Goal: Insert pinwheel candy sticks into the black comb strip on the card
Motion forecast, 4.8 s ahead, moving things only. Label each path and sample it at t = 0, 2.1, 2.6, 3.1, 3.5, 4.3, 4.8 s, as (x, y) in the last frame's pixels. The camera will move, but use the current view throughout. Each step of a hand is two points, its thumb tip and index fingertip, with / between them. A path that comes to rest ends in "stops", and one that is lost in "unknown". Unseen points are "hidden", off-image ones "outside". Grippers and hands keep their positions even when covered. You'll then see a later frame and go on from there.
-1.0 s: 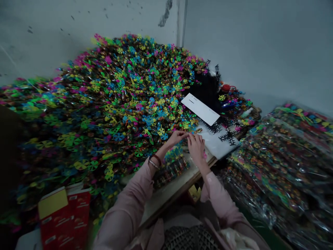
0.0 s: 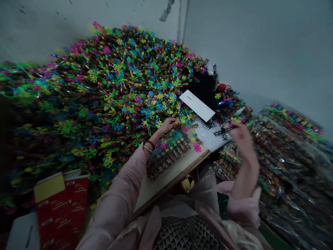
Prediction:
bagged pack of pinwheel candy sticks: (169, 151) (176, 180) (154, 182) (146, 184) stops
red label sheet with yellow backing: (53, 208) (53, 208) (50, 222) (73, 205) (154, 195) (175, 179) (190, 204)
left hand: (179, 122)/(179, 124) (162, 143)/(173, 157) (58, 211)/(23, 232) (56, 215)/(64, 211) (153, 196)/(155, 194) (173, 204)/(172, 202) (183, 203)/(179, 188)

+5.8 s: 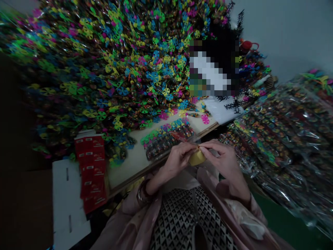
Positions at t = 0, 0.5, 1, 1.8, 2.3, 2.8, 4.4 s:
red label sheet with yellow backing: (194, 151) (191, 150) (188, 133) (180, 140) (170, 132) (172, 131) (148, 154)
red sticker label with white back: hidden hidden (202, 136) (194, 141) (190, 145) (197, 137) (209, 125)
left hand: (196, 151)/(201, 150) (197, 149)/(199, 152) (188, 143)/(189, 145) (187, 139)/(190, 141) (183, 140)/(184, 142) (181, 142)/(182, 144) (145, 152)/(149, 149)
right hand: (202, 148)/(198, 148) (201, 146)/(196, 146) (208, 135)/(207, 138) (205, 142)/(204, 143) (197, 147)/(198, 133) (199, 136)/(199, 136) (212, 129)/(200, 130)

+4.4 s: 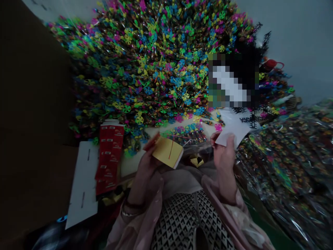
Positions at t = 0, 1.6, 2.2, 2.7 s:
red label sheet with yellow backing: (164, 149) (106, 148) stops
red sticker label with white back: (231, 132) (200, 153) (188, 145) (187, 154)
right hand: (234, 136)/(220, 136) (204, 156)/(208, 155) (191, 158)/(193, 151) (189, 152)/(189, 155)

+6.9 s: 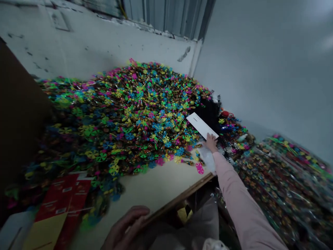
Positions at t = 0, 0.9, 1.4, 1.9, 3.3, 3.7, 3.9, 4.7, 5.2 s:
white backing card: (202, 127) (200, 131) (172, 167) (161, 187) stops
black comb strip: hidden hidden hidden hidden hidden hidden (218, 146) (147, 194) (150, 191)
left hand: (146, 218)/(149, 215) (195, 168)/(199, 169) unknown
right hand: (205, 141)/(210, 134) (207, 135)/(211, 135) (190, 160)/(188, 158) (180, 153)/(180, 153) (205, 152)/(209, 147) (212, 154)/(214, 147) (216, 143)/(216, 137) (161, 189)/(159, 179) (181, 171)/(183, 169)

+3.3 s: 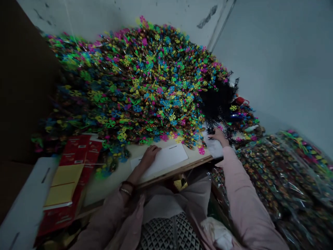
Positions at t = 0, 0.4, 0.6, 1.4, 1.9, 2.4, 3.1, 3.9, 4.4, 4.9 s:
black comb strip: hidden hidden (223, 130) (150, 160) (153, 159) stops
yellow pinwheel candy stick: hidden hidden hidden hidden (182, 142) (176, 150) (177, 153) stops
pink pinwheel candy stick: hidden hidden hidden hidden hidden hidden (185, 133) (177, 152) (176, 155) (176, 155)
yellow pinwheel candy stick: hidden hidden hidden hidden hidden hidden hidden hidden (194, 138) (170, 153)
left hand: (155, 151)/(162, 149) (160, 148)/(162, 147) (160, 148)/(162, 148) (156, 159)/(153, 162) (161, 158)/(160, 158) (161, 157)/(163, 158) stops
right hand: (209, 134)/(214, 130) (215, 137)/(218, 131) (222, 127)/(224, 121) (163, 158)/(162, 150) (183, 147)/(185, 146) (179, 154)/(178, 146) (185, 136)/(183, 133) (173, 165)/(168, 159) (191, 139)/(193, 132) (168, 163)/(167, 157)

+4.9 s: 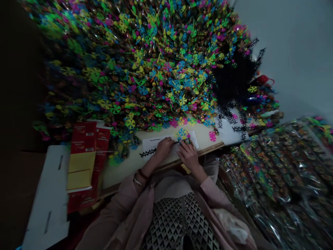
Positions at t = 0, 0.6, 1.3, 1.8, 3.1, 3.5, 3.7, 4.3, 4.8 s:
blue pinwheel candy stick: hidden (194, 117) (172, 141) (172, 141) (176, 139) stops
green pinwheel candy stick: hidden hidden hidden hidden hidden hidden hidden (179, 137) (174, 144)
left hand: (173, 144)/(175, 145) (173, 144)/(173, 145) (172, 146)/(174, 145) (165, 148)/(166, 149) (166, 147)/(166, 148) (166, 147)/(166, 148) (166, 147)/(166, 148) (170, 145)/(170, 145) (165, 147)/(165, 146)
right hand: (180, 151)/(178, 145) (196, 121)/(194, 115) (178, 153)/(172, 145) (177, 153)/(172, 146) (175, 151)/(173, 142) (175, 152)/(172, 145) (187, 142)/(184, 137) (183, 142)/(183, 133) (187, 133)/(187, 129)

